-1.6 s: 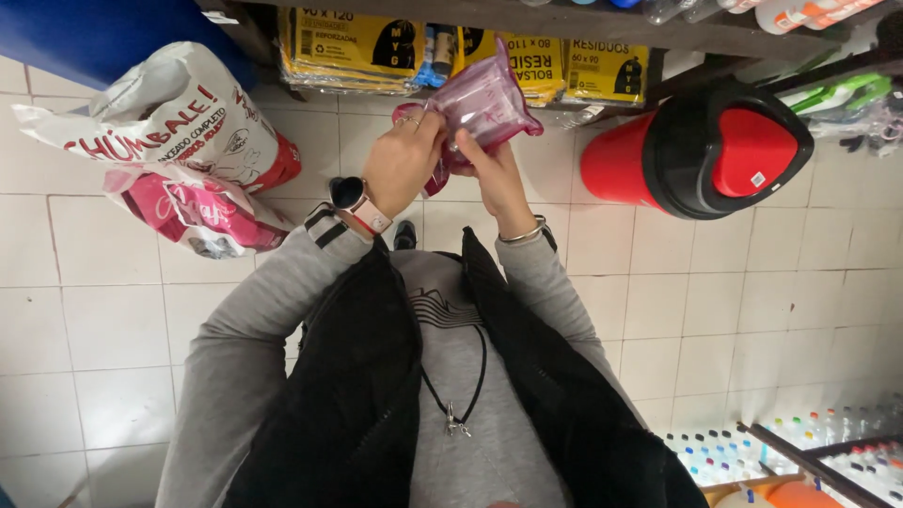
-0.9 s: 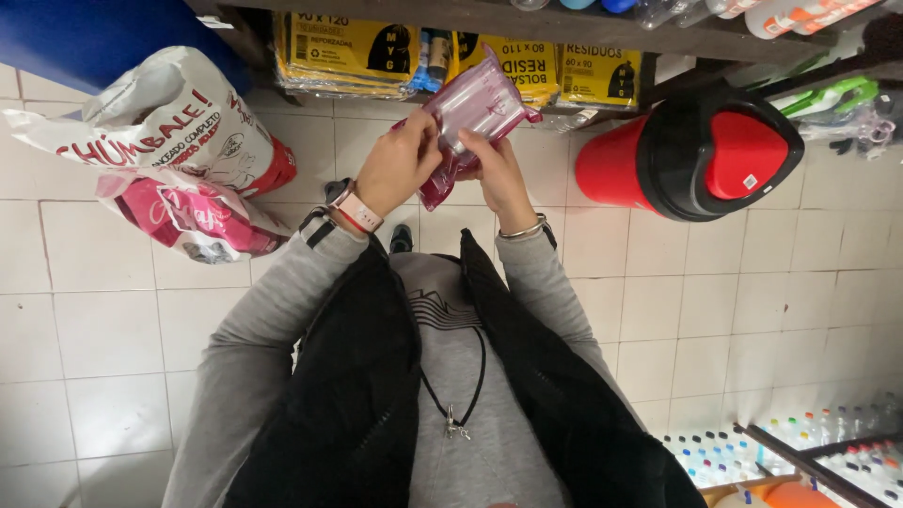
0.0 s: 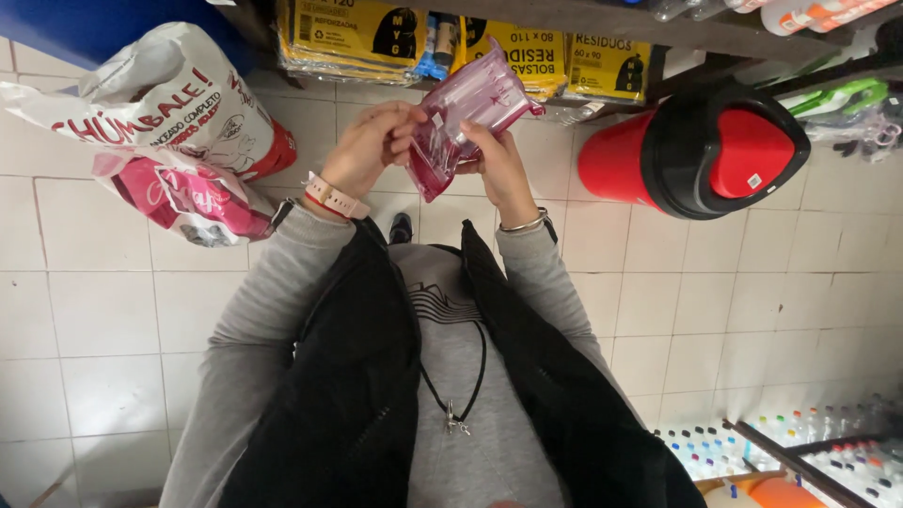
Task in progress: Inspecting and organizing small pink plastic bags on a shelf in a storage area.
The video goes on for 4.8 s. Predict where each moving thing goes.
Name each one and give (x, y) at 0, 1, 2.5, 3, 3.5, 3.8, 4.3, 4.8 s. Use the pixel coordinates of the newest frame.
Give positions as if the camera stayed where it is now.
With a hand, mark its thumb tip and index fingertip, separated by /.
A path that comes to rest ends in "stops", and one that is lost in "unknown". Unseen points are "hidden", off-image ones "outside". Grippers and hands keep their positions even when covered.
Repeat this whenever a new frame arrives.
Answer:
left hand: (402, 115)/(417, 125) (435, 139)/(428, 133) (431, 139)/(423, 134) (429, 138)/(422, 131) (425, 139)/(419, 131) (425, 137)/(419, 130) (437, 124)/(435, 112) (434, 113)/(425, 115)
right hand: (469, 122)/(456, 120) (465, 134)/(455, 127) (467, 137)/(460, 128) (470, 137)/(464, 122) (470, 138)/(465, 122) (474, 137)/(469, 120) (473, 136)/(480, 113) (458, 139)/(463, 121)

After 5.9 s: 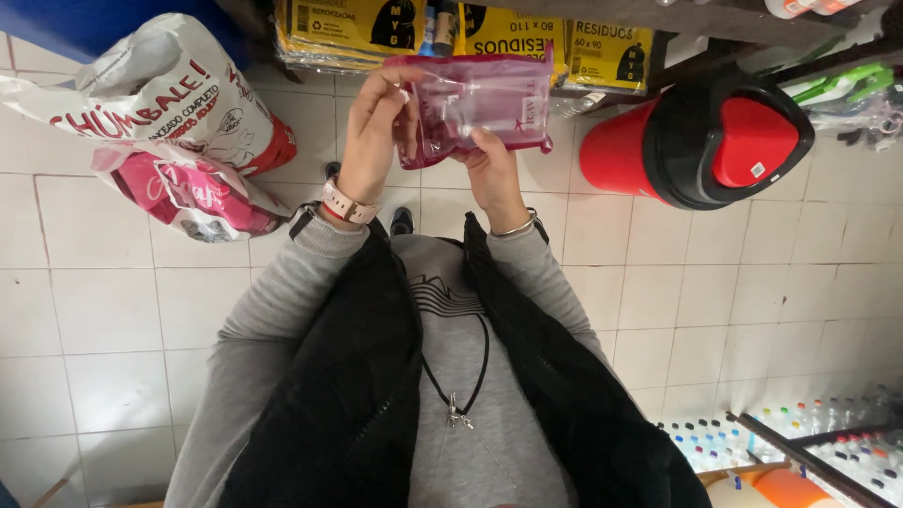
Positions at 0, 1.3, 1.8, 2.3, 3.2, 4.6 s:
pink and clear plastic pouch: (473, 107) (473, 105) (474, 105) (474, 110) (484, 116) (424, 74)
left hand: (398, 92)/(417, 80) (384, 81)/(429, 81) (413, 109)/(425, 84) (405, 104)/(425, 88) (446, 132)/(445, 102) (432, 108)/(421, 118)
right hand: (479, 132)/(463, 123) (485, 126)/(469, 120) (484, 127)/(467, 119) (476, 129)/(472, 110) (461, 128)/(469, 115) (443, 127)/(448, 112)

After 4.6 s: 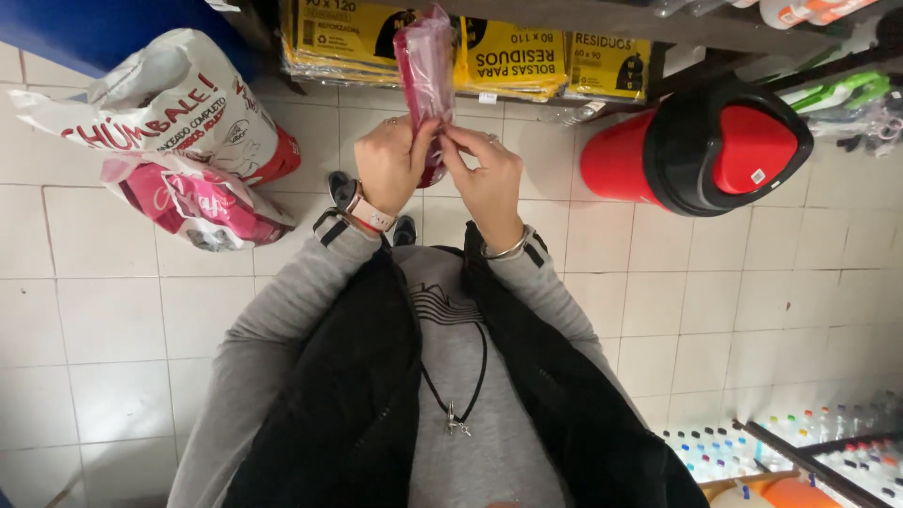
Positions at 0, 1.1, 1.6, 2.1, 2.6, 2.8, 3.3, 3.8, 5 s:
pink and clear plastic pouch: (426, 90) (422, 80) (418, 78) (400, 81) (394, 85) (394, 84) (405, 86) (407, 92) (419, 91)
left hand: (434, 123)/(423, 132) (439, 132)/(419, 139) (432, 133)/(416, 134) (411, 128)/(405, 133) (414, 129)/(404, 136) (415, 130)/(408, 135) (419, 129)/(404, 139) (415, 131)/(402, 141) (424, 131)/(407, 144)
right hand: (445, 141)/(449, 126) (448, 136)/(448, 125) (444, 137)/(448, 121) (435, 141)/(438, 125) (428, 143)/(433, 131) (426, 142)/(433, 131) (434, 142)/(442, 129) (450, 135)/(455, 126) (444, 144)/(448, 133)

